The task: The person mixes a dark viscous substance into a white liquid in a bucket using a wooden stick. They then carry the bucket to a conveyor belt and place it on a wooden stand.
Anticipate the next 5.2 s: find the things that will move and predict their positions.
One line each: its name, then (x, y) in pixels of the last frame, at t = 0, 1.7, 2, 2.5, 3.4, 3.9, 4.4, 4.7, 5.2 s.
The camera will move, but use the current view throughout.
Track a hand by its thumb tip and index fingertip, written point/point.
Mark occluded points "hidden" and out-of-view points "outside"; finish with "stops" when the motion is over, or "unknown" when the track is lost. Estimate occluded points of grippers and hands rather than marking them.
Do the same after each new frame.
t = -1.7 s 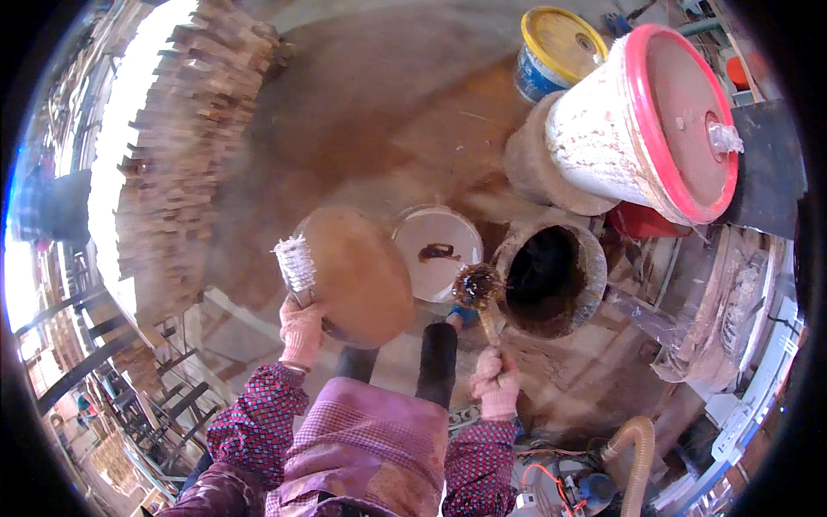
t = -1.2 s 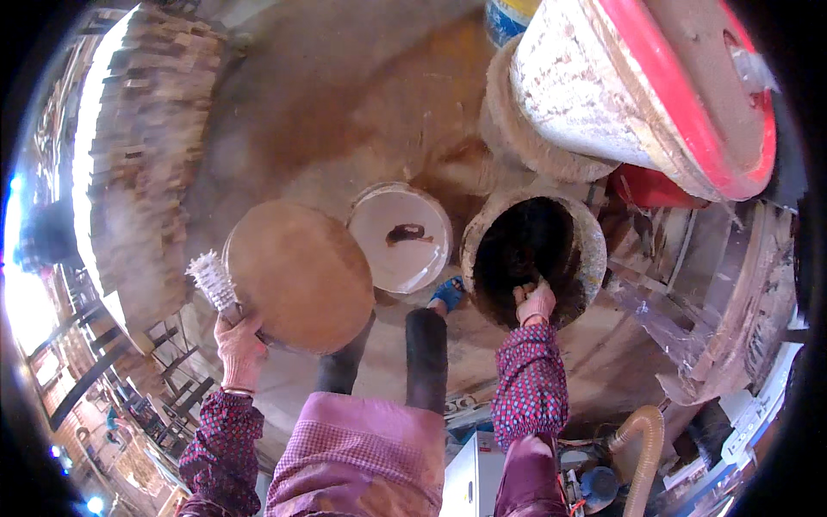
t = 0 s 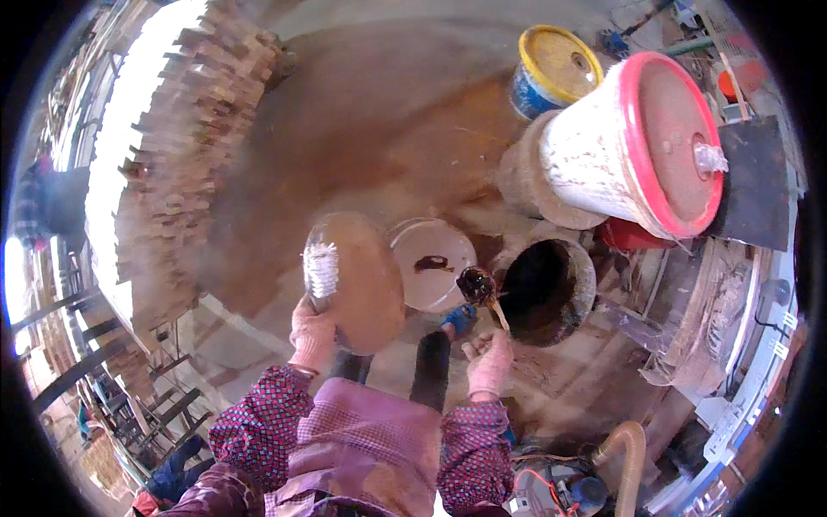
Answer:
round brown dusty lid: (355, 282) (348, 280) (346, 280) (354, 279) (382, 283) (365, 283) (349, 277) stops
white-bristled brush with wooden handle: (320, 278) (315, 272) (312, 272) (309, 272) (316, 284) (315, 278) (310, 271) stops
stained ladle with wooden handle: (485, 296) (458, 292) (458, 293) (532, 314) (530, 302) (522, 305) (456, 289) stops
right hand: (503, 330)/(495, 335) (450, 336)/(455, 336) (459, 333)/(456, 332) (541, 360)/(538, 366) (547, 329)/(544, 327) (540, 346)/(536, 347) (451, 319)/(449, 322) stops

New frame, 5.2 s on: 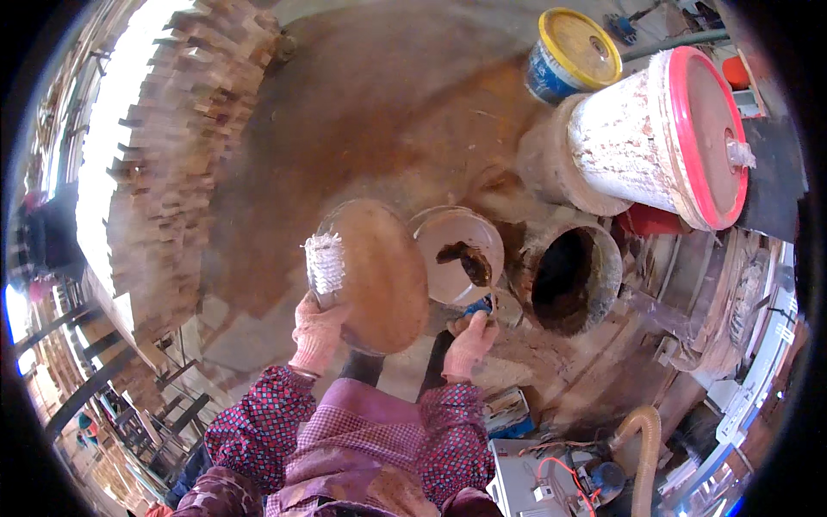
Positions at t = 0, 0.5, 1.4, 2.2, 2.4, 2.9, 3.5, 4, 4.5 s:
round brown dusty lid: (371, 275) (425, 276) (557, 276) (570, 279) stops
white-bristled brush with wooden handle: (324, 271) (308, 280) (493, 263) (547, 296) (546, 288) (567, 291) (561, 277) stops
stained ladle with wooden handle: (481, 278) (542, 299) hidden hidden hidden hidden hidden hidden hidden
long wooden stirring stick: (767, 299) (767, 299) (767, 299) (762, 293) (771, 307) hidden (299, 322) (375, 309) (393, 346)
left hand: (346, 304)/(339, 295) (352, 319)/(343, 309) (493, 287)/(495, 265) (536, 305)/(533, 289) (542, 298)/(541, 277) (524, 342)/(517, 334) (191, 286)/(245, 328) (375, 327)/(376, 340) (384, 402)/(373, 398)
right hand: (482, 314)/(478, 316) (547, 352)/(543, 345) (507, 330)/(513, 322) (768, 228)/(773, 225) (756, 233)/(758, 229) (780, 359)/(784, 348) (366, 351)/(369, 332) (411, 279)/(416, 274) (399, 288)/(398, 292)

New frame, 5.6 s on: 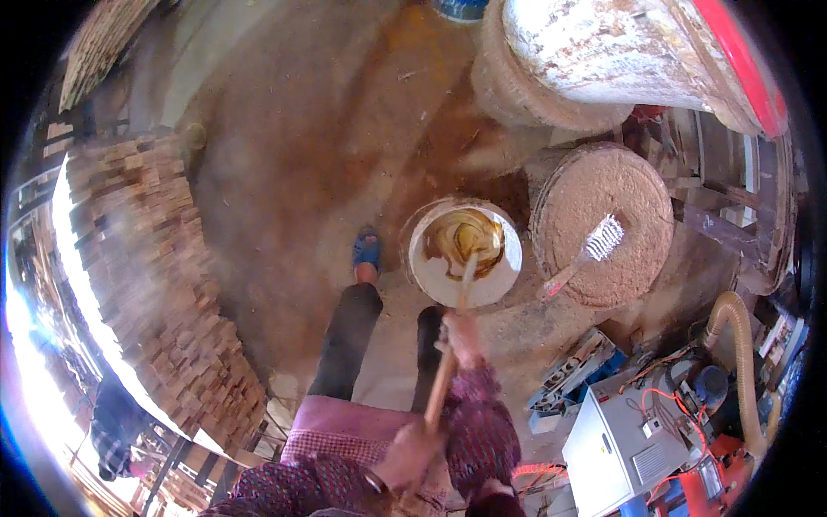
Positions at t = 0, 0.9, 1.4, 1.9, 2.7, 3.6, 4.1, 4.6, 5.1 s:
long wooden stirring stick: (445, 375) (456, 384) (432, 384) (445, 372) (460, 369) (448, 376) (451, 385) (436, 395) (424, 399)
left hand: (442, 439)/(433, 440) (445, 472)/(445, 463) (430, 449)/(424, 441) (457, 469)/(446, 454) (466, 443)/(464, 442) (466, 473)/(463, 476) (446, 470)/(436, 464) (452, 476)/(441, 471) (449, 476)/(440, 460)
right hand: (443, 318)/(444, 322) (453, 343)/(454, 343) (438, 327)/(438, 326) (435, 322)/(436, 322) (461, 318)/(465, 320) (437, 339)/(440, 337) (454, 337)/(452, 338) (438, 338)/(435, 341) (420, 333)/(421, 333)

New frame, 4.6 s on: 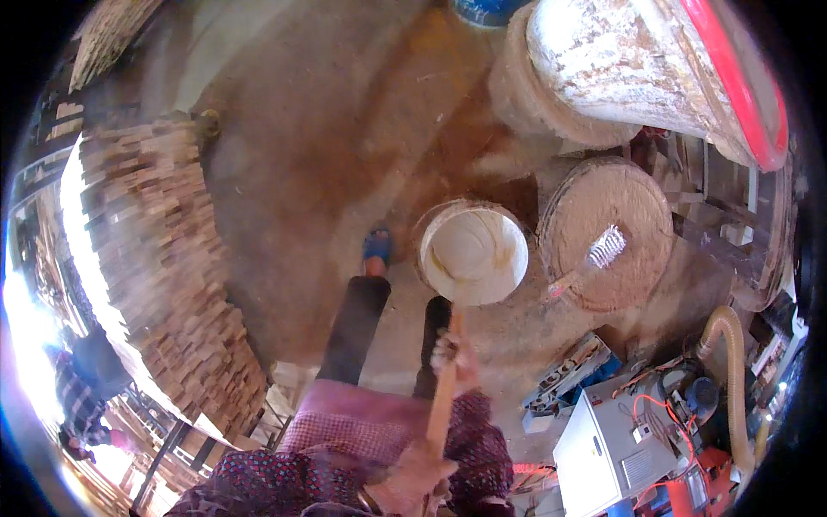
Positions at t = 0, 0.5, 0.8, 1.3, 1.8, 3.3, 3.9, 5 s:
long wooden stirring stick: (445, 388) (434, 391) (470, 369) (452, 387) (450, 376) (441, 391) (477, 382) (447, 387)
left hand: (456, 466)/(446, 460) (454, 465)/(445, 450) (471, 447)/(468, 441) (467, 449)/(465, 447) (467, 447)/(464, 443) (456, 459)/(450, 454) (478, 462)/(474, 457) (458, 467)/(458, 467)
right hand: (448, 334)/(445, 337) (433, 328)/(433, 328) (467, 326)/(467, 329) (446, 333)/(453, 335) (438, 313)/(440, 315) (436, 334)/(441, 338) (477, 316)/(478, 323) (444, 316)/(446, 324)

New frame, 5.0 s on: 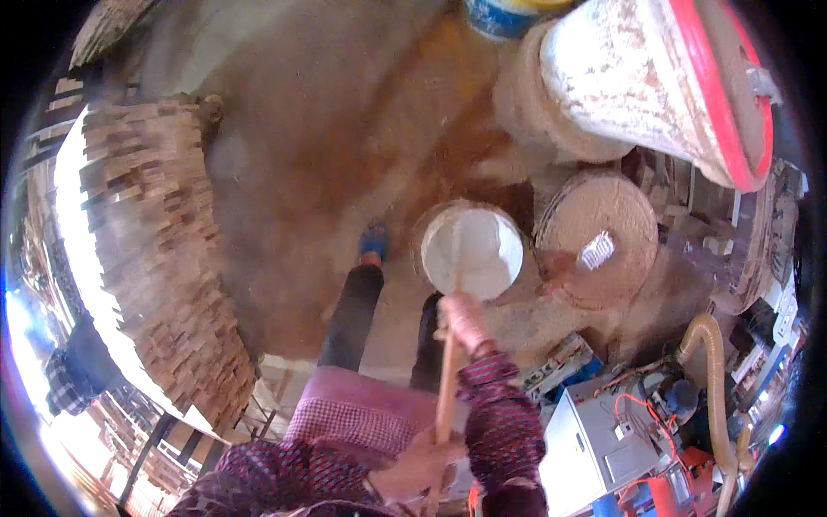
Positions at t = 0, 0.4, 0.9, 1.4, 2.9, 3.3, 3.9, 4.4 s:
long wooden stirring stick: (448, 375) (443, 370) (463, 358) (465, 360) (445, 375) (444, 380) (457, 361) (470, 362)
left hand: (464, 451)/(464, 451) (460, 444)/(462, 445) (470, 437)/(464, 428) (466, 430)/(459, 429) (456, 441)/(454, 440) (463, 445)/(460, 437) (474, 447)/(470, 440) (486, 438)/(479, 431)
right hand: (442, 308)/(444, 316) (435, 306)/(435, 312) (461, 288)/(462, 291) (462, 299)/(462, 303) (441, 321)/(443, 325) (443, 325)/(445, 330) (448, 298)/(450, 301) (465, 299)/(466, 302)

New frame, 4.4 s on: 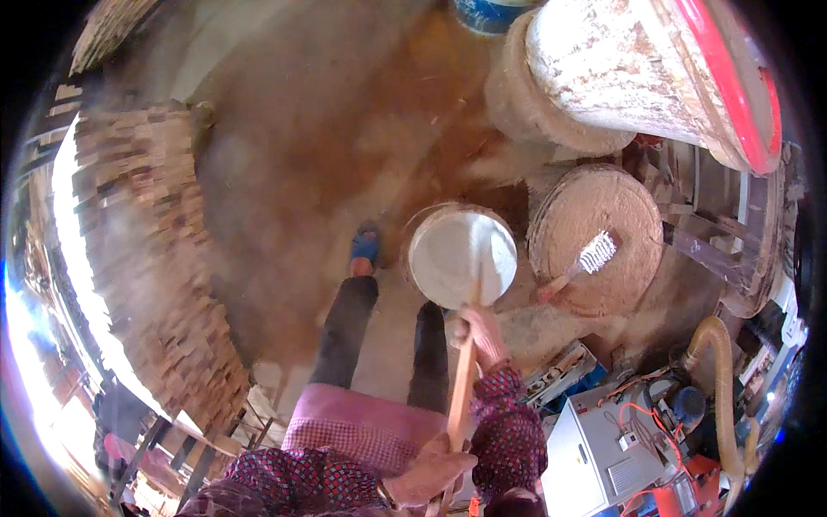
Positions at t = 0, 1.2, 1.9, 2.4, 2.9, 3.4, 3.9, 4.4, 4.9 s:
long wooden stirring stick: (464, 375) (409, 377) (353, 317) (348, 311) (359, 258) stops
red bucket lid: (734, 80) (734, 80) (734, 80) (689, 55) (765, 258) (500, 413) (414, 354) (418, 350) (427, 330)
large crusty white bucket: (627, 70) (627, 70) (627, 70) (627, 70) (627, 70) (668, 73) (637, 94) (638, 98) (670, 65)
left hand: (474, 458)/(468, 449) (418, 426)/(412, 427) (306, 365)/(316, 369) (282, 349)/(281, 330) outside unknown
right hand: (462, 308)/(462, 311) (417, 306)/(416, 311) (750, 178)/(756, 172) unknown

